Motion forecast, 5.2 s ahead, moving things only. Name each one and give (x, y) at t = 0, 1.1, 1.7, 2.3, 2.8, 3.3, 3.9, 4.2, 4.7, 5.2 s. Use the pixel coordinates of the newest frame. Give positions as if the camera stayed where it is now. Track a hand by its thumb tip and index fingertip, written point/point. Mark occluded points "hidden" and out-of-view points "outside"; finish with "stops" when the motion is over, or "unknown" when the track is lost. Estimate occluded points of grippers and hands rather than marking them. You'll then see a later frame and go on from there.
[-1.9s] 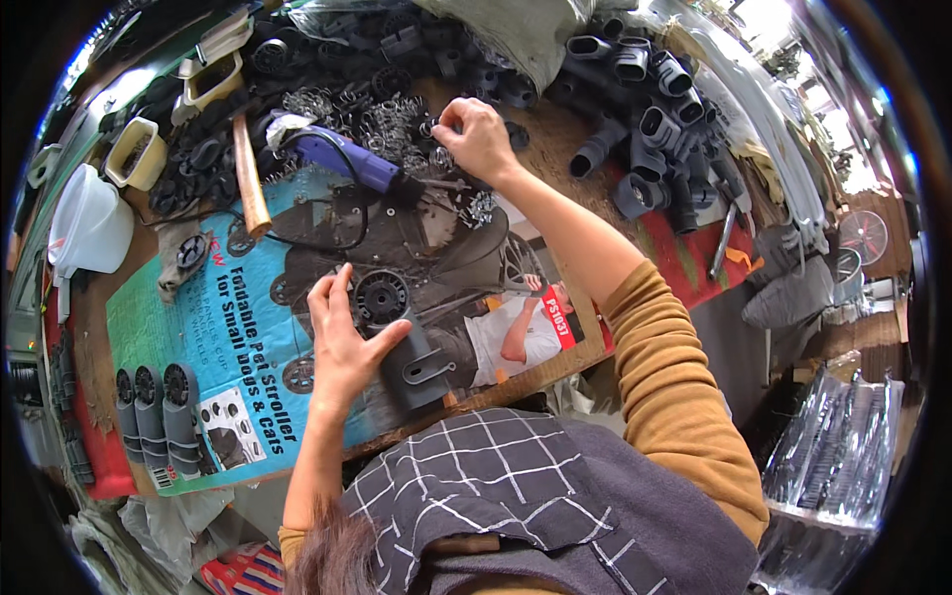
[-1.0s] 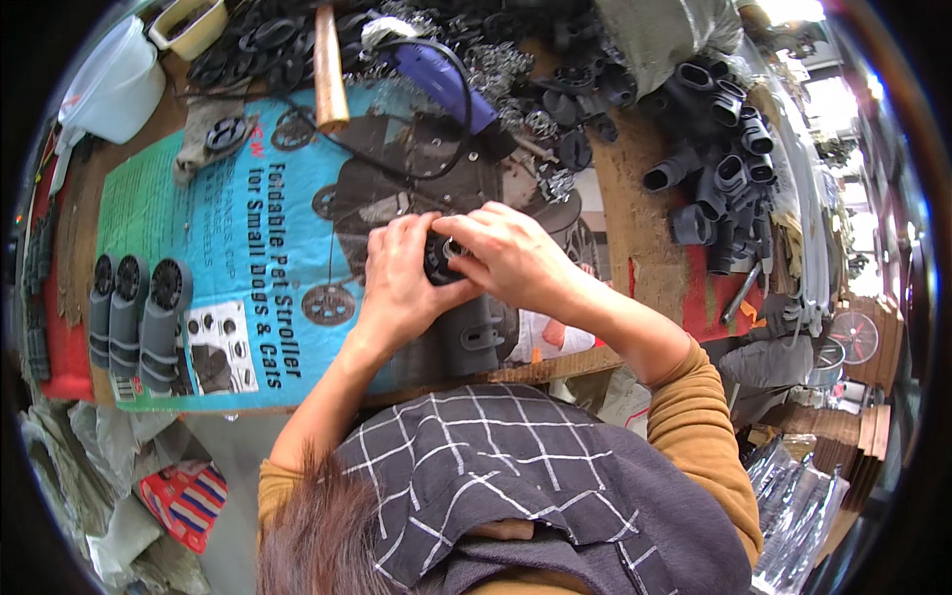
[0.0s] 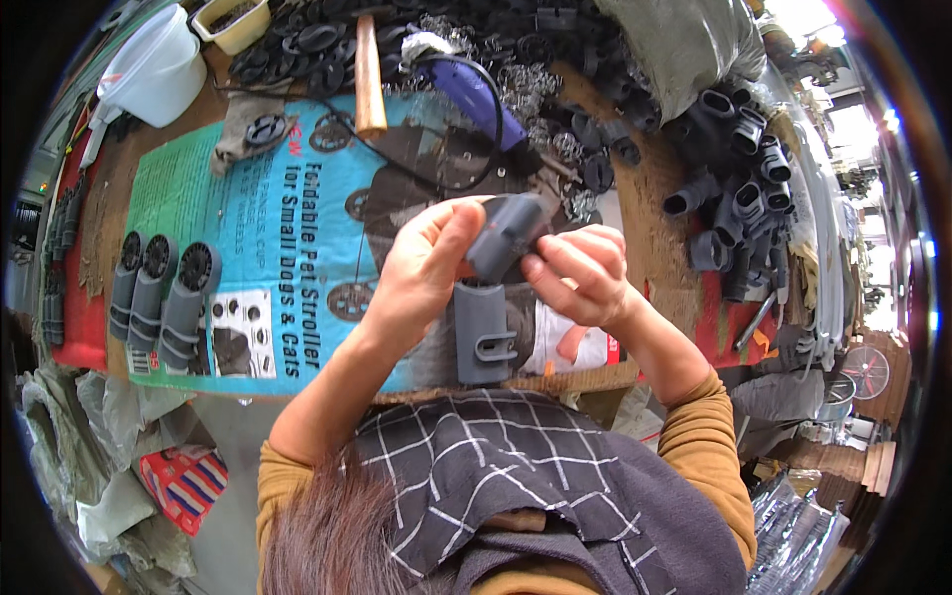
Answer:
gray plastic joint housing with round hub: (482, 324) (484, 330) (485, 331) (510, 352) (499, 313) (481, 334) (467, 330) stops
dark gray round cap with tube socket: (506, 235) (483, 256) (485, 268) (526, 304) (494, 292) hidden hidden hidden hidden hidden
left hand: (477, 214)/(500, 207) (485, 305)/(453, 233) (478, 298)/(458, 252) (532, 323)/(518, 280) (510, 337)/(492, 251) (497, 287)/(461, 238) (490, 298)/(475, 248) (490, 296)/(465, 239) (491, 296)/(462, 241) (495, 291)/(468, 247)
right hand: (536, 267)/(526, 266) (496, 270)/(487, 233) (490, 293)/(482, 254) (517, 359)/(509, 278) (513, 322)/(517, 275) (494, 274)/(497, 248) (509, 174)/(513, 171) (493, 228)/(499, 224) (503, 275)/(505, 268) (582, 219)/(588, 221)

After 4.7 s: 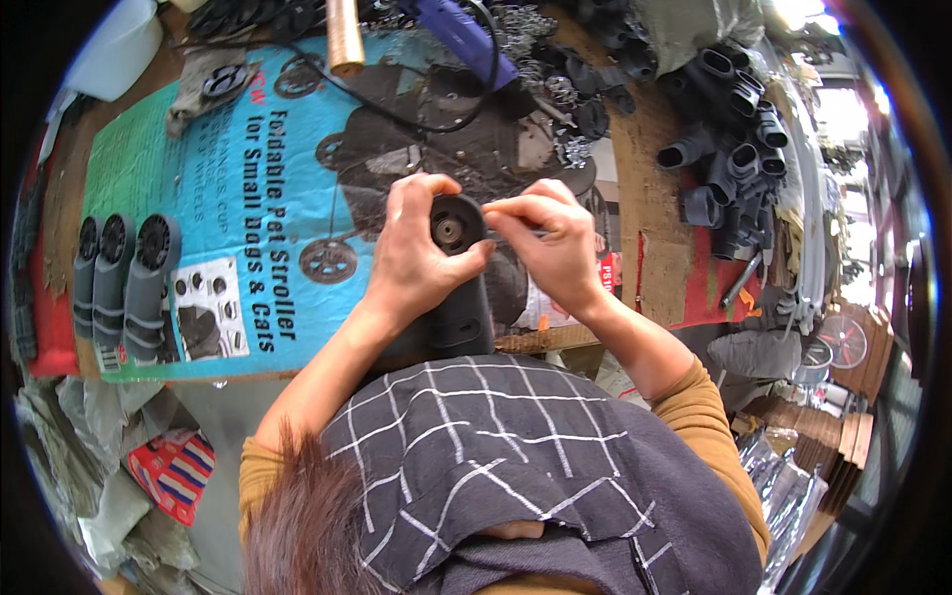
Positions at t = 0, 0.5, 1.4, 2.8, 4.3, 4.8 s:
purple electric screwdriver: (467, 42) (467, 42) (565, 37) (678, 238) (591, 208) (461, 19)
left hand: (480, 247)/(448, 187) (486, 242)/(456, 194) (487, 238)/(472, 231) (487, 235)/(475, 226) (488, 231)/(470, 187) (446, 196)/(441, 183)
right hand: (493, 224)/(496, 217) (575, 166)/(581, 168) (526, 62)/(575, 28) (750, 273)/(706, 128) (604, 239)/(561, 78) (478, 45)/(512, 22)

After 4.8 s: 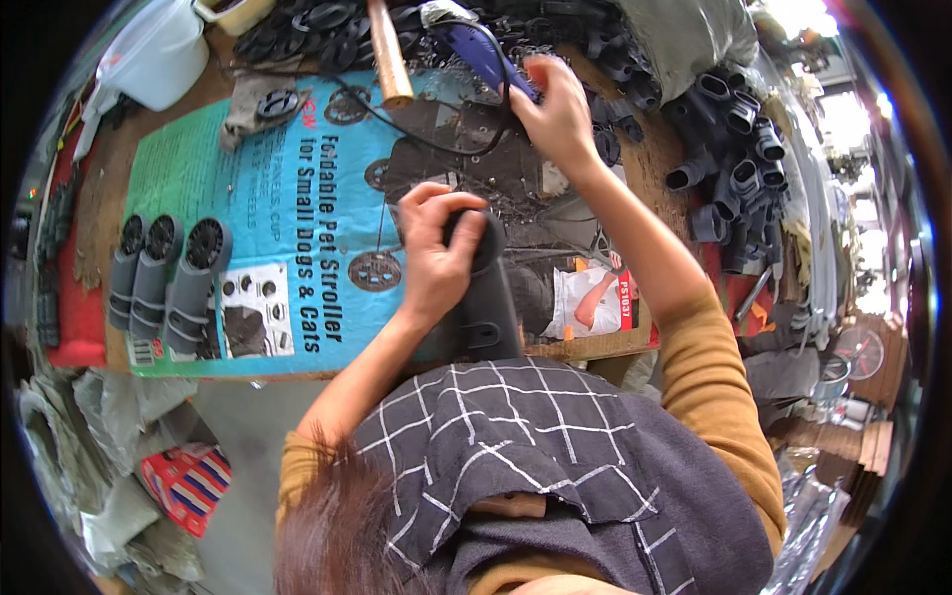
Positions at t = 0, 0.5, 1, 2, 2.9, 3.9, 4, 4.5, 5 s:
gray plastic joint housing with round hub: (485, 290) (561, 235) hidden hidden hidden hidden hidden hidden hidden
gray plastic joint housing with round hub: (195, 284) (195, 284) (192, 272) (476, 274) (488, 253) (484, 301) (483, 304) (488, 307) (497, 328)
dark gray round cap with tube socket: hidden hidden hidden hidden (551, 29) (498, 234) (483, 238) (480, 248) (496, 274)
metal coil spring: hidden hidden hidden (468, 220) (485, 210) hidden hidden hidden hidden
left hand: (481, 216)/(476, 205) (480, 248)/(452, 219) (203, 293)/(163, 248) (499, 277)/(440, 204) (497, 160)/(465, 128) (491, 282)/(452, 212) (491, 276)/(452, 214) (480, 273)/(452, 231) (527, 276)/(463, 250)
right hand: (503, 84)/(532, 62) (551, 258)/(582, 215) (790, 99)/(789, 102) (475, 230)/(483, 220) (560, 53)/(580, 41) (515, 255)/(508, 211) (498, 255)/(490, 217) (487, 269)/(481, 233) (506, 306)/(512, 270)

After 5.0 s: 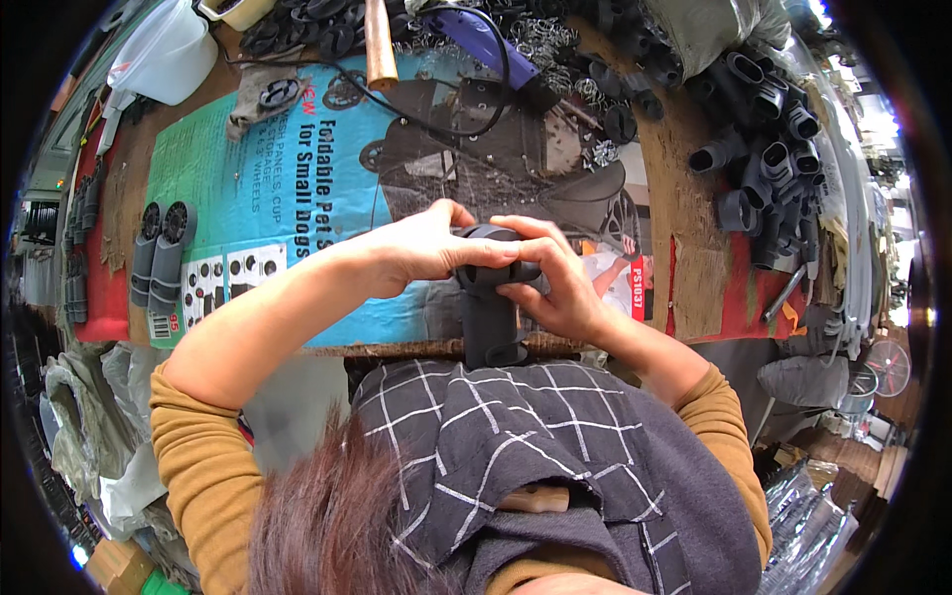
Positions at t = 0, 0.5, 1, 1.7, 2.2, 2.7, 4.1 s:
gray plastic joint housing with round hub: (489, 312) (504, 320) (506, 276) (480, 273) (501, 280) (467, 284) (486, 278)
dark gray round cap with tube socket: (491, 256) (500, 289) (488, 256) hidden hidden hidden hidden
left hand: (516, 258)/(464, 230) (517, 340)/(488, 262) (514, 313)/(491, 218) (471, 239)/(460, 209) (470, 239)/(465, 208) (508, 250)/(488, 200) (526, 234)/(495, 183)
right hand: (502, 290)/(504, 252) (498, 350)/(494, 273) (505, 289)/(507, 239) (484, 278)/(487, 237) (473, 238)/(477, 214) (546, 148)/(550, 145) (537, 111)/(542, 109)

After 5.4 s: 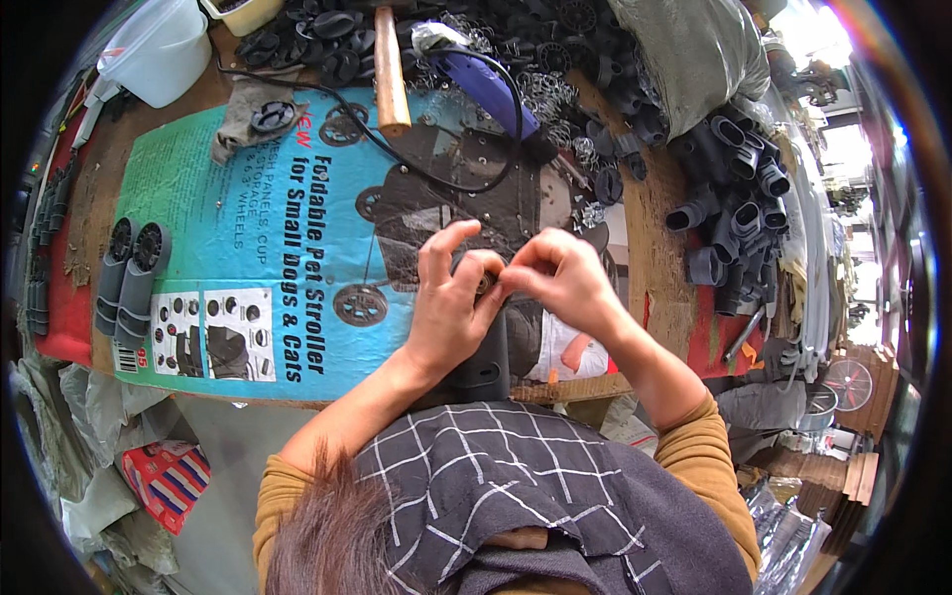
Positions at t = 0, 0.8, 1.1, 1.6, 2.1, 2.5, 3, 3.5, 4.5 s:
gray plastic joint housing with round hub: (483, 342) (505, 328) (493, 335) (490, 341) (493, 342) (494, 341) (498, 351) (501, 353) (500, 225)
purple electric screwdriver: (489, 94) (540, 67) (643, 174) (672, 272) (642, 317) (596, 335) (531, 350) (522, 300) (495, 90)
left hand: (505, 286)/(497, 266) (515, 283)/(506, 269) (509, 284)/(503, 272) (506, 285)/(502, 270) (507, 288)/(496, 269) (502, 290)/(494, 264) (495, 281)/(493, 237) (496, 282)/(495, 243) (501, 181)/(490, 147)
right hand: (507, 276)/(516, 271) (531, 92)/(559, 57) (603, 170)/(615, 160) (748, 289)/(696, 195) (694, 366)/(623, 239) (637, 396)/(627, 229) (578, 435)/(592, 254) (573, 395)/(542, 216) (510, 242)/(521, 210)

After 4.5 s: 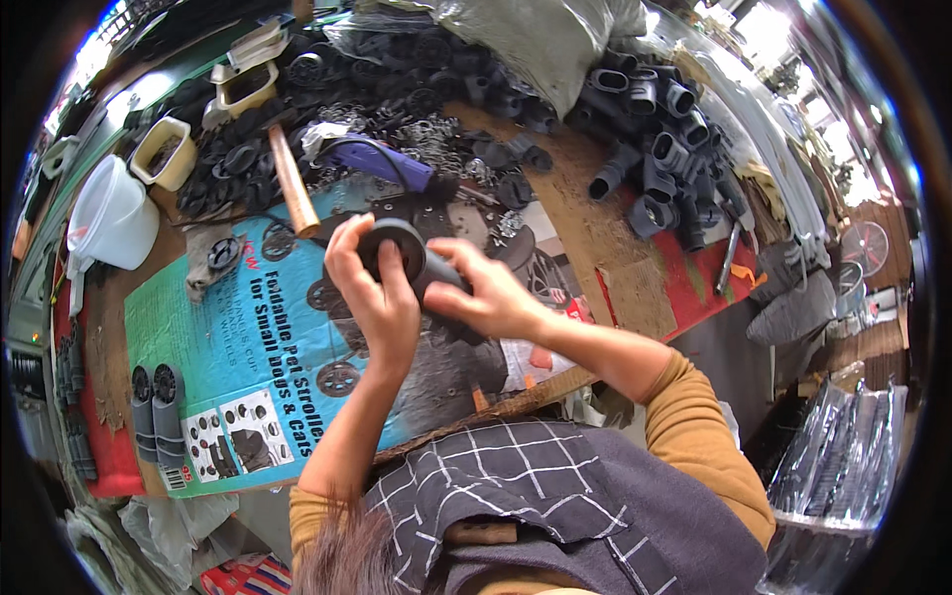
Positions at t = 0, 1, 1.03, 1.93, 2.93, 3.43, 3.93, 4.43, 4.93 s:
gray plastic joint housing with round hub: (424, 272) (572, 163) stops
gray plastic joint housing with round hub: (168, 415) (377, 362) (392, 360) (427, 357) (438, 368) (438, 368) (431, 350) (443, 356) (447, 365)
dark gray round cap with tube socket: hidden hidden hidden hidden (423, 216) (420, 316) (477, 297) (414, 305) (418, 313)
left hand: (395, 240)/(374, 217) (393, 364)/(323, 305) (409, 359)/(338, 302) (432, 344)/(385, 290) (402, 282)/(381, 250) (419, 338)/(409, 287) (430, 345)/(379, 287) (421, 336)/(388, 295) (418, 342)/(397, 311)
right hand: (431, 284)/(437, 251) (381, 214)/(384, 205) (365, 211)/(370, 205) (411, 298)/(411, 290) (462, 230)/(443, 209) (458, 329)/(440, 290) (489, 308)/(488, 279) (437, 315)/(413, 292) (439, 330)/(415, 304)

